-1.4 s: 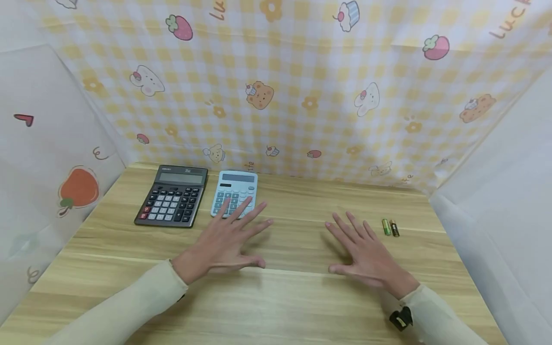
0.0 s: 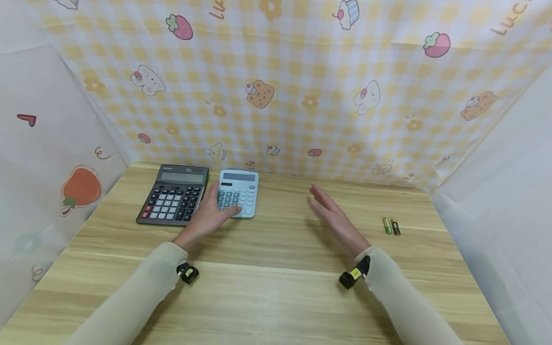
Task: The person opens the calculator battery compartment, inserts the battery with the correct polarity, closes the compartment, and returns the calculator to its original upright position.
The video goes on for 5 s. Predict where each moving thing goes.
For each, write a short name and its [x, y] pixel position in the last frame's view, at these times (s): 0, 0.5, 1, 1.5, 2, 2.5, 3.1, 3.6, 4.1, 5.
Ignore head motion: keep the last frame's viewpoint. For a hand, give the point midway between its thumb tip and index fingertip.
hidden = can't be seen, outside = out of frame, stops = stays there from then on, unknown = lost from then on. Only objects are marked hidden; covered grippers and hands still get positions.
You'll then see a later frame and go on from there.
light blue calculator: [237, 194] [237, 194] [238, 193] [238, 194] [238, 194] [238, 194] [239, 196] [241, 199] [247, 203] [261, 211]
left hand: [225, 192] [226, 196] [227, 199] [225, 200] [226, 200] [224, 199] [225, 201] [227, 203] [231, 208] [245, 216]
right hand: [311, 192] [281, 185] [262, 184] [258, 186] [256, 187] [255, 187] [254, 188] [257, 191] [266, 196] [282, 203]

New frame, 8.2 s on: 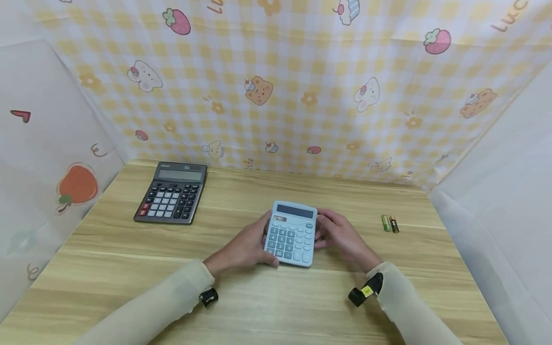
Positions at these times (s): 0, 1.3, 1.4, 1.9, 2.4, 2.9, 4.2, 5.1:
light blue calculator: [291, 234] [291, 225] [292, 223] [293, 220] [291, 218] [291, 218] [294, 227] [294, 234]
right hand: [312, 215] [314, 208] [315, 207] [318, 205] [318, 204] [321, 204] [318, 215] [316, 219]

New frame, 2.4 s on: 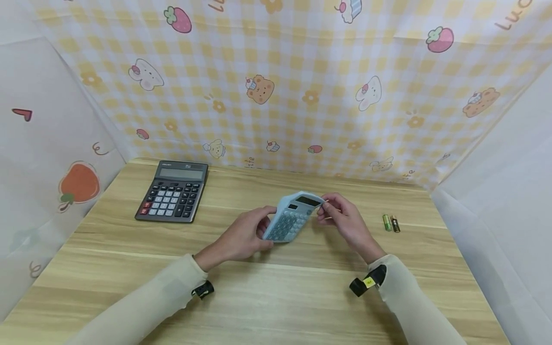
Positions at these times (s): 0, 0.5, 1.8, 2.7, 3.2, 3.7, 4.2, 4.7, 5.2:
light blue calculator: [292, 218] [292, 217] [295, 226] [295, 233] [294, 237] stops
light blue battery cover: hidden hidden [310, 217] [309, 227] [307, 232] stops
left hand: [273, 229] [274, 227] [272, 236] [271, 243] stops
right hand: [319, 204] [322, 204] [319, 214] [317, 218] [317, 224] stops

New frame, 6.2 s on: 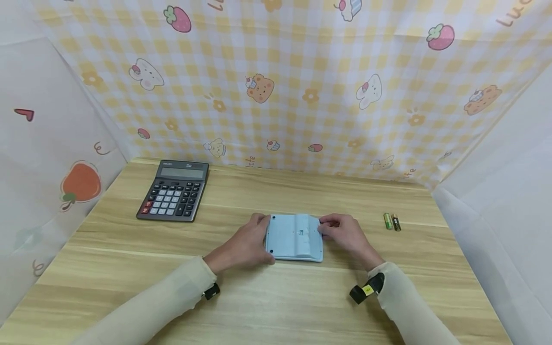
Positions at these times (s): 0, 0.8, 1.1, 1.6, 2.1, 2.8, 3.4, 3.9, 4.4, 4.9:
left hand: [269, 237] [282, 232] [289, 236] stops
right hand: [318, 226] [316, 226] [308, 228] [297, 234] [296, 234] [296, 233] [297, 235] [298, 234] [300, 238] [302, 237]

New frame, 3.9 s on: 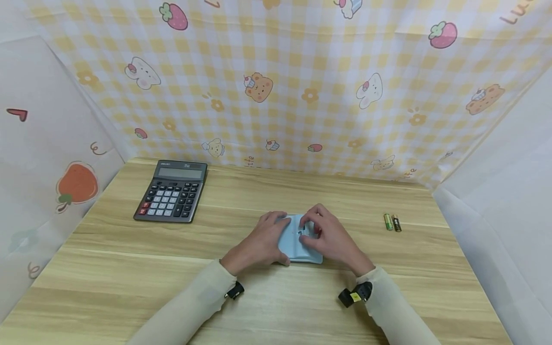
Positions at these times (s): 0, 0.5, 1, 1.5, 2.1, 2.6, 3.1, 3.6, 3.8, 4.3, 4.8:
light blue battery cover: [306, 233] [307, 235] [307, 235] [308, 233] [312, 230] [322, 225] [333, 224] [341, 224] stops
right hand: [297, 235] [299, 240] [301, 239] [303, 235] [305, 233] [317, 227] [330, 226] [338, 226] stops

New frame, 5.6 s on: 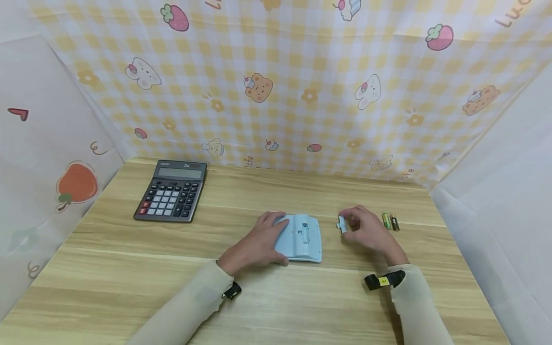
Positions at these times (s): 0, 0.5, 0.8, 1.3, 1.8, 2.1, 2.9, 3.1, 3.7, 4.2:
right hand: [338, 227] [340, 226] [344, 225] [362, 219] [378, 217] [384, 218] [386, 221] [386, 222] [382, 222] [374, 219]

